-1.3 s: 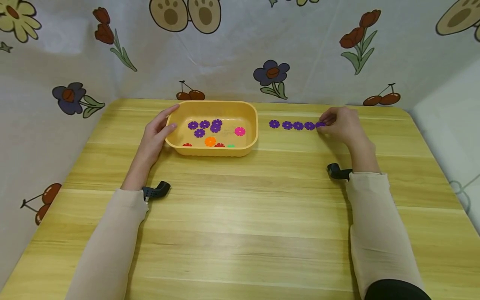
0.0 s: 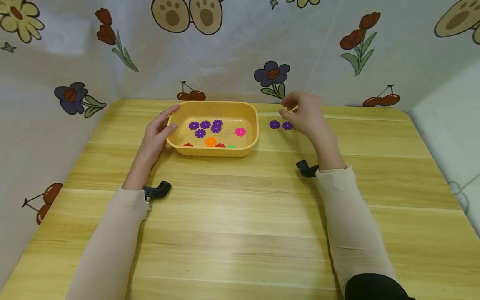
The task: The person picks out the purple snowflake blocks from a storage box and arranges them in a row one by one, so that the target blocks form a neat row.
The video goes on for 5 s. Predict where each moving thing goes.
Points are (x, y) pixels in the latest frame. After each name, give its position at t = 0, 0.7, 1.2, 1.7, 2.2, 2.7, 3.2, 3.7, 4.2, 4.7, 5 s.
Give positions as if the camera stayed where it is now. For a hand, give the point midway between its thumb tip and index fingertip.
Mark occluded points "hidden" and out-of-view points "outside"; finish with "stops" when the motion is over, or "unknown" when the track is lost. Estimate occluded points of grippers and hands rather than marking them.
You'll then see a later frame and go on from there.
right hand: (285, 108) (248, 107) (223, 118) (218, 128) stops

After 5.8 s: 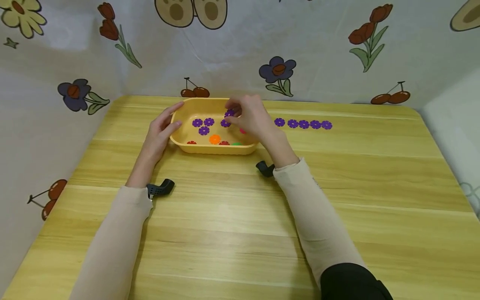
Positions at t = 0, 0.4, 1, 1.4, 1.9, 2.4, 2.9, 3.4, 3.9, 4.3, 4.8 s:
purple snowflake block: (229, 113) (244, 104) (273, 101) (305, 103) (335, 111) (339, 125) stops
right hand: (228, 114) (243, 104) (274, 99) (308, 101) (337, 109) (341, 121) (340, 116) (324, 106) (296, 101) (271, 100) (248, 105)

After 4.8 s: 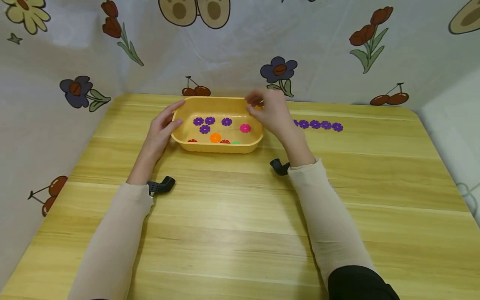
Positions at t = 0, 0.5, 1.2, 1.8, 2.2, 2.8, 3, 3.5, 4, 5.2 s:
purple snowflake block: (227, 122) (227, 122) (226, 125) (226, 125) (225, 125) (224, 122) (222, 117) (233, 106) (257, 104) (328, 108)
right hand: (250, 104) (229, 114) (225, 126) (225, 126) (223, 127) (222, 123) (222, 117) (233, 106) (257, 103) (329, 105)

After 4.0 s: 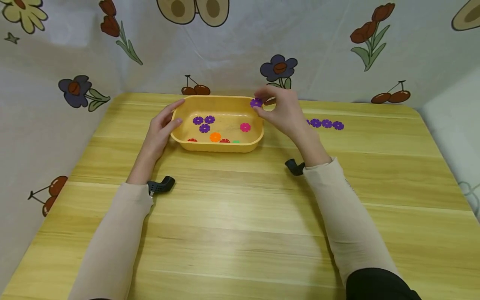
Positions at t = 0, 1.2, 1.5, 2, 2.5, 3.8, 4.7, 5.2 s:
purple snowflake block: (257, 103) (329, 106) (340, 109) (350, 121) stops
right hand: (257, 102) (330, 103) (343, 106) (351, 119) (353, 119) (300, 100) (249, 106) (227, 113)

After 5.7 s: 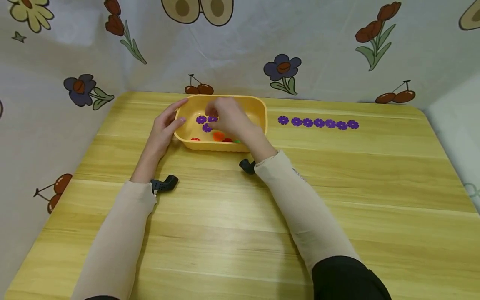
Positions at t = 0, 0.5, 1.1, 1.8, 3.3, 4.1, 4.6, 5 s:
purple snowflake block: (207, 127) (206, 127) (207, 128) (211, 123) (273, 109) (320, 110) (351, 113) (365, 117)
right hand: (210, 121) (205, 128) (207, 128) (211, 124) (273, 107) (321, 109) (352, 111) (367, 114)

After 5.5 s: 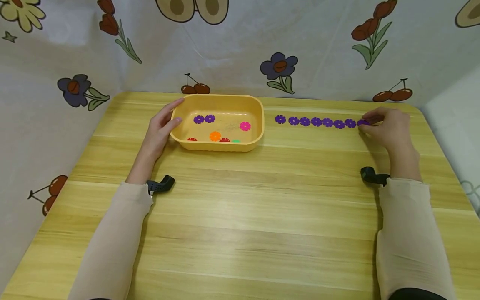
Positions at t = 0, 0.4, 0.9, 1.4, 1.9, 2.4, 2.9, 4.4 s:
right hand: (365, 121) (362, 114) (340, 107) (304, 102) (270, 100) (246, 106) (223, 112) (208, 124)

